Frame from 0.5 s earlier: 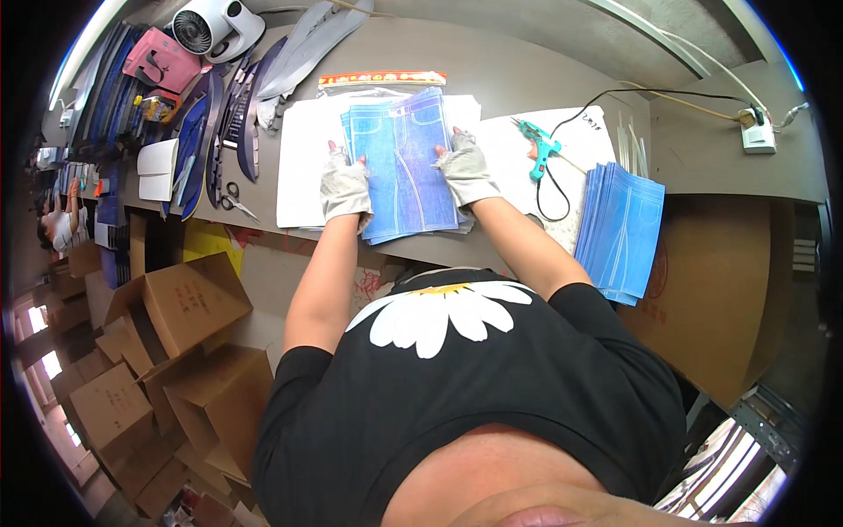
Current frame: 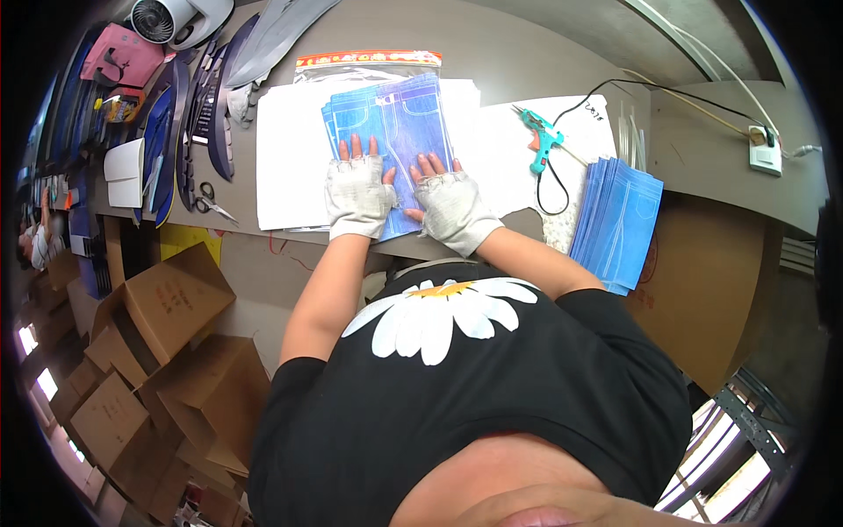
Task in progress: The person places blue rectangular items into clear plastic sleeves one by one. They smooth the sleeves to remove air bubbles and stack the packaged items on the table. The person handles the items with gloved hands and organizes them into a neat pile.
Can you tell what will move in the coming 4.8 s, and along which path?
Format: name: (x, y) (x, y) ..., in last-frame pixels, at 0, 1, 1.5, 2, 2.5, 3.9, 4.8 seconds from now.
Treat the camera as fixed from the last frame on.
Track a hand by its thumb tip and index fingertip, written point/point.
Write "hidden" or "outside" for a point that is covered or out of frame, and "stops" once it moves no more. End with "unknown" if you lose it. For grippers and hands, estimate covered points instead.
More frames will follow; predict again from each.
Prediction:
stack of blue denim-print sheets in clear sleeves: (394, 155) (393, 156) (389, 155) (396, 152) (384, 131) (377, 115) (385, 134)
left hand: (389, 173)/(372, 140) (345, 100)/(316, 79) (375, 222)/(340, 195) (355, 140)/(346, 118) (339, 170)/(335, 150) (271, 116)/(218, 100) (317, 98)/(308, 88)
right hand: (411, 203)/(415, 160) (410, 170)/(420, 126) (421, 150)/(440, 116) (434, 128)/(436, 122) (452, 145)/(445, 119) (436, 143)/(436, 114) (445, 120)/(446, 103)

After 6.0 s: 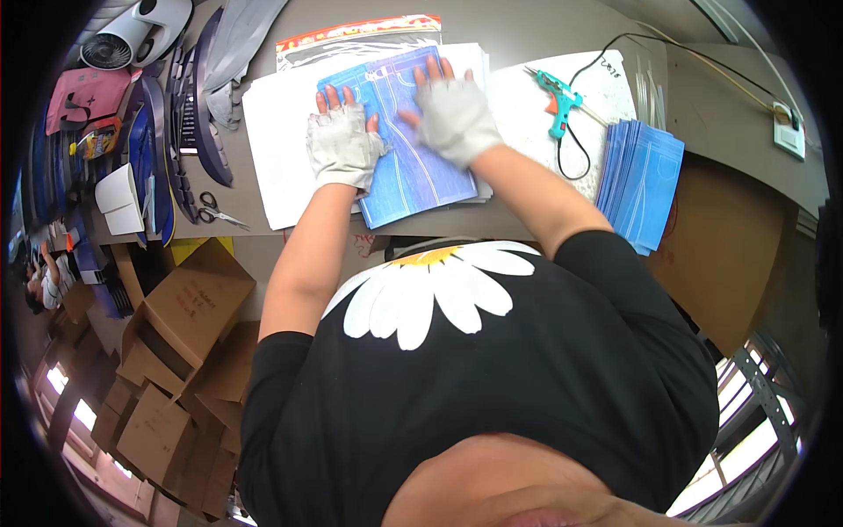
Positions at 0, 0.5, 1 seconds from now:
left hand: (372, 119)/(345, 89) (386, 155)/(350, 122) (352, 151)/(315, 144)
right hand: (408, 111)/(424, 69) (429, 148)/(438, 108) (428, 139)/(447, 105)

